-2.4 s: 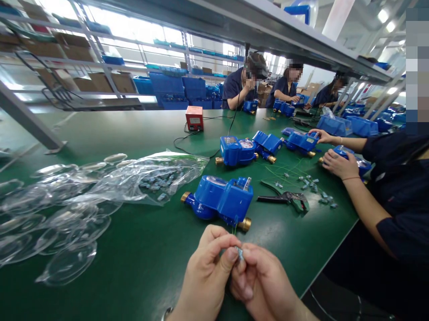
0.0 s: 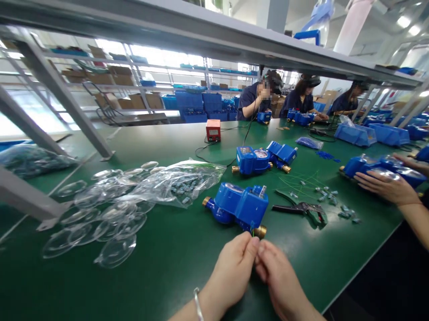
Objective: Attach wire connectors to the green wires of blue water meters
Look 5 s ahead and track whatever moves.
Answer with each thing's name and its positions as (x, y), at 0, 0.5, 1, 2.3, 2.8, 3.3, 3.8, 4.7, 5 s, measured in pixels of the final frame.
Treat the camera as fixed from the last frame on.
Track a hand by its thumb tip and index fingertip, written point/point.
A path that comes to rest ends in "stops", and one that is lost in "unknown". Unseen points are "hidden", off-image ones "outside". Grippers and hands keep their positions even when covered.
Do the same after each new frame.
blue water meter: (238, 207) (238, 207) (238, 207) (238, 207) (237, 202) hidden hidden (202, 236) (202, 236)
light blue connector with green wire: (256, 243) (254, 240) (253, 233) (254, 226) (249, 232) hidden hidden hidden hidden
light blue connector with green wire: hidden hidden hidden hidden hidden hidden (347, 222) (259, 293) (234, 306)
left hand: (257, 238)/(253, 257) (256, 236)/(253, 253) (254, 227)/(253, 244) (252, 219)/(249, 235) (245, 222)/(230, 206) unknown
right hand: (258, 245)/(259, 263) (255, 242)/(252, 258) (254, 237)/(250, 249) (251, 231)/(256, 241) (268, 196)/(265, 187) (295, 215)/(289, 201) (344, 216)/(338, 213) (269, 292)/(258, 293) (247, 308)/(238, 307)

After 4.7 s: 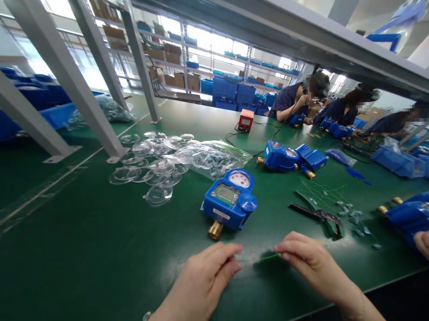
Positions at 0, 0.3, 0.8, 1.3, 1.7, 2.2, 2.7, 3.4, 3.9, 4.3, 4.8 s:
light blue connector with green wire: (276, 254) (256, 253) (259, 231) (238, 230) (272, 257) (246, 255) (262, 252) (255, 254) (251, 256) (249, 256) (243, 252)
left hand: (237, 265)/(243, 252) (245, 251)/(247, 260) (233, 232)/(241, 234) (238, 236)/(243, 242) (219, 270)/(225, 283) (232, 250)/(229, 267) (234, 256)/(241, 251) (239, 257)/(237, 271) (240, 258)/(236, 275) (246, 259)/(244, 270) (245, 249)/(244, 255)
right hand: (285, 256)/(275, 254) (267, 258)/(260, 254) (261, 232)/(257, 233) (246, 234)/(243, 238) (273, 252)/(268, 244) (249, 273)/(238, 251) (262, 261)/(273, 240) (258, 268)/(264, 247) (252, 271)/(260, 249) (249, 270)/(258, 248) (248, 261)/(253, 240)

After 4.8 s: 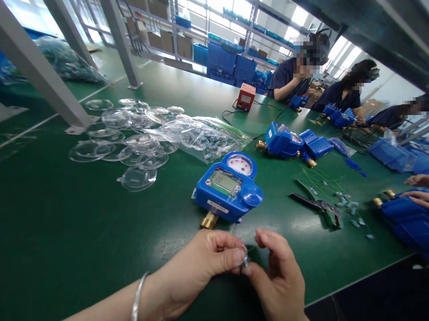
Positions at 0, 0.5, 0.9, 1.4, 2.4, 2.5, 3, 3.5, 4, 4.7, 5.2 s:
light blue connector with green wire: (245, 259) (247, 255) (247, 256) (253, 262) (245, 262) (245, 258) (244, 255) (244, 252) (241, 246) (241, 238) (240, 236)
left hand: (249, 259)/(246, 264) (253, 254)/(252, 270) (250, 254)/(250, 263) (244, 256)/(227, 276) (246, 250)/(237, 277) (245, 244)/(235, 272) (246, 244)/(238, 269) (245, 241)/(237, 265) (243, 237)/(236, 260) (242, 227)/(237, 249) (241, 228)/(236, 249)
right hand: (249, 269)/(259, 245) (251, 259)/(250, 287) (252, 270)/(243, 276) (259, 273)/(254, 286) (250, 258)/(244, 277) (252, 265)/(243, 265) (247, 252)/(241, 271) (246, 250)/(241, 269) (245, 243)/(238, 262) (246, 244)/(238, 242) (245, 242)/(239, 247)

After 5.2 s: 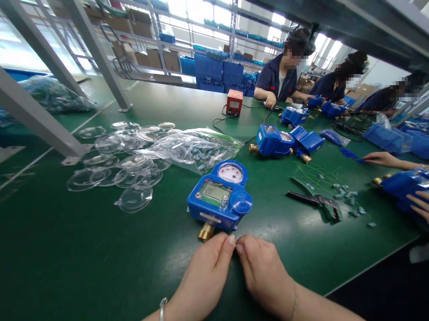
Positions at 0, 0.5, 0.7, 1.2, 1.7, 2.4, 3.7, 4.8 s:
light blue connector with green wire: (235, 245) (238, 244) (235, 248) hidden hidden (226, 252) (222, 246) (217, 255)
left hand: (235, 237)/(232, 259) (235, 240)/(238, 256) (232, 243)/(235, 254) (224, 245)/(220, 253) (225, 243)/(221, 258) (227, 236)/(221, 266) (223, 236)/(222, 257) (212, 240)/(188, 208)
right hand: (241, 251)/(236, 256) (248, 227)/(250, 203) (239, 225)/(232, 205) (237, 226)/(230, 209) (236, 227)/(231, 207) (232, 263)/(228, 259) (230, 256)/(224, 259) (252, 175)/(240, 178)

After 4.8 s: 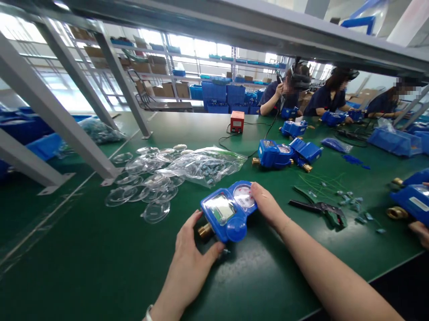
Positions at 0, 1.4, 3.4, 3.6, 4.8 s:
blue water meter: (228, 210) outside hidden hidden outside
blue water meter: (275, 155) (275, 155) (244, 169) (257, 208) hidden
left hand: (221, 239)/(202, 214) outside (202, 229)/(205, 217) (211, 227)/(214, 218) (214, 160)/(212, 155)

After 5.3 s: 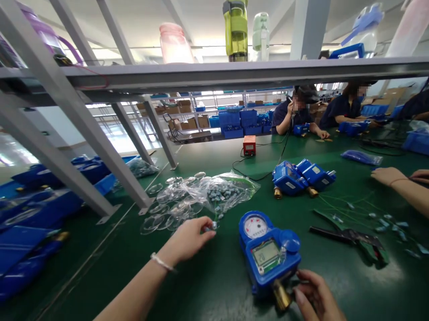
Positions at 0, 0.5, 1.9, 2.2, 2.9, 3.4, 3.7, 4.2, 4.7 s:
light blue connector with green wire: (214, 226) (195, 279) outside (373, 299) (353, 283) (351, 283) (344, 279) (304, 255) (301, 265)
left hand: (215, 233)/(216, 232) (193, 288)/(200, 277) unknown

